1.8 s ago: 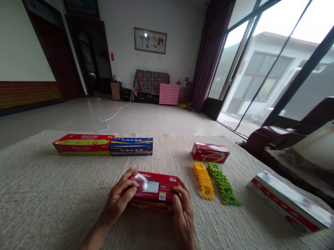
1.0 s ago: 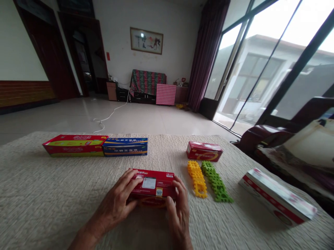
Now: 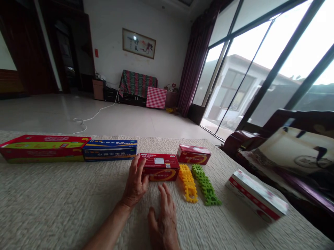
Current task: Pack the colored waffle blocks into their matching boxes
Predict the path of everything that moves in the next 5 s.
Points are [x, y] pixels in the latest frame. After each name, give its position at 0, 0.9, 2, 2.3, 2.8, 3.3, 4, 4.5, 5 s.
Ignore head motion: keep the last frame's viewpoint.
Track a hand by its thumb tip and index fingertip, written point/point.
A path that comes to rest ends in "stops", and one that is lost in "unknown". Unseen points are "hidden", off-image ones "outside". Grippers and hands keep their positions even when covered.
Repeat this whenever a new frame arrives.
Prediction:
red battery box: [159, 167] [158, 155] [154, 148] stops
red battery box with white lining: [194, 155] [194, 155] [194, 155] [194, 155] [194, 154] [194, 148] [156, 240] [154, 247] outside
left hand: [147, 173]/[147, 158] [141, 171]/[140, 158] [141, 172]/[145, 164] [142, 171]/[146, 165] [143, 172]/[148, 167] [142, 171]/[145, 167] outside/[137, 214] outside/[126, 221] outside/[119, 236]
right hand: [157, 209]/[161, 186] [157, 164]/[161, 153] [174, 159]/[176, 146] [194, 160]/[194, 146] [186, 154]/[186, 147] [193, 155]/[184, 139] [176, 236]/[176, 208] outside/[181, 212] outside/[184, 219]

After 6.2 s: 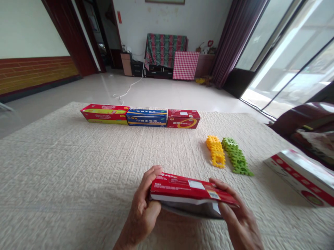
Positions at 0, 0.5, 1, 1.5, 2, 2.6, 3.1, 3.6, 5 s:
red battery box with white lining: [190, 197] [195, 202] [187, 195] [190, 195] [188, 195] [183, 190] [189, 193] [187, 188] [193, 181]
left hand: [155, 200]/[161, 172] [157, 182]/[156, 171] [154, 183]/[157, 175] [163, 188]/[164, 177] [159, 188]/[163, 176] [157, 185]/[158, 175] [161, 190]/[164, 178] unknown
right hand: [220, 198]/[216, 183] [225, 190]/[218, 185] [211, 197]/[215, 177] [232, 189]/[220, 179] [227, 188]/[224, 179] [222, 183]/[215, 177] [233, 192]/[217, 181] [232, 189]/[217, 177] [222, 161]/[226, 158]

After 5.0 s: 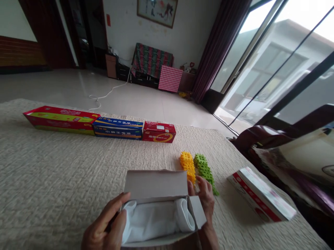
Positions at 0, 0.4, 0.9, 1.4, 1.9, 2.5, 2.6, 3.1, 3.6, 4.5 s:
red battery box with white lining: [158, 212] [158, 207] [159, 206] [161, 203] [161, 200] [162, 199] [163, 199] [162, 201] [161, 202] [153, 207]
yellow open-frame waffle block: [192, 181] [191, 181] [204, 178] [149, 215] [143, 214] [143, 216] [145, 215] [145, 218] [144, 215] [137, 217]
left hand: [125, 207]/[127, 196] [125, 204]/[128, 194] [127, 205]/[127, 193] [129, 205]/[131, 192] [128, 205]/[134, 191] [128, 205]/[135, 192] [128, 206]/[134, 193] [129, 206]/[133, 194] [129, 207]/[131, 195] [118, 206]/[120, 195]
right hand: [192, 181]/[196, 177] [186, 181]/[191, 175] [199, 176]/[207, 171] [148, 226]/[145, 206] [148, 220]/[150, 213] [153, 213]/[154, 228] [153, 214]/[153, 230] [154, 217]/[154, 231] [153, 216]/[150, 226] [183, 173]/[188, 165]

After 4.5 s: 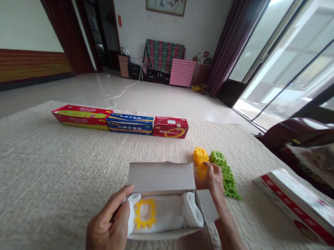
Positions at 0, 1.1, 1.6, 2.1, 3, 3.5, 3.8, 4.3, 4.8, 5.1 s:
yellow solid waffle block: [202, 172] hidden hidden hidden [168, 213] stops
yellow open-frame waffle block: hidden [201, 184] [201, 184] [201, 184] [201, 184] [201, 184] [203, 184] [193, 199] [172, 212] [170, 213]
right hand: [197, 171]/[203, 162] [210, 216]/[204, 195] [214, 219]/[203, 200] unknown

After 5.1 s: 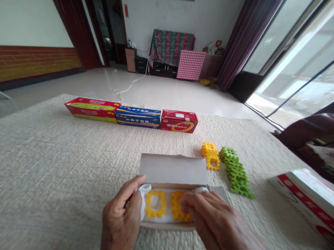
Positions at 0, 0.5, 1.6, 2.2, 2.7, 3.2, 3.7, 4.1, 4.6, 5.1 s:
red battery box with white lining: [175, 194] [174, 197] [167, 190] [172, 190] [173, 186] [172, 184] [171, 190] [174, 189] stops
yellow open-frame waffle block: [181, 206] [178, 200] stops
yellow open-frame waffle block: [213, 162] [213, 162] [203, 170] [212, 175] [159, 194] stops
left hand: [138, 190]/[142, 179] [138, 189]/[142, 179] [132, 188]/[134, 176] [137, 184]/[137, 175] [137, 185]/[141, 174] [136, 190]/[143, 175] [136, 192]/[151, 176] [138, 192]/[151, 175] [136, 193]/[150, 177] [135, 193]/[149, 177]
right hand: [194, 209]/[183, 215] [219, 168]/[216, 158] [203, 182]/[198, 168] [210, 186]/[210, 166] [164, 204]/[151, 191] [171, 192]/[161, 180] [172, 196]/[160, 182] [173, 197]/[163, 189] [218, 157]/[210, 150] [213, 157]/[209, 154]

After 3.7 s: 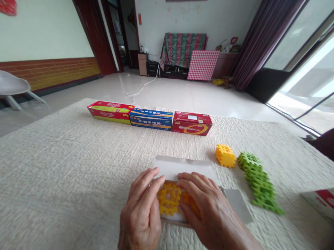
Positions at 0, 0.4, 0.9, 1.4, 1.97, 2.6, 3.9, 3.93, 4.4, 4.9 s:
yellow open-frame waffle block: [170, 197] [170, 197] [170, 197] [170, 197] [170, 197] [170, 197] [170, 198] [170, 198] [169, 204] hidden
yellow solid waffle block: [227, 159] [227, 159] [227, 159] [228, 161] [226, 180] [207, 207] hidden hidden hidden [194, 197]
right hand: [187, 201]/[174, 185] [188, 203]/[177, 193] [238, 164]/[228, 155] [230, 164]/[226, 160] [229, 185]/[218, 173] [211, 217]/[201, 195] [177, 203]/[173, 201] [178, 203]/[173, 202] [176, 206]/[173, 211] unknown

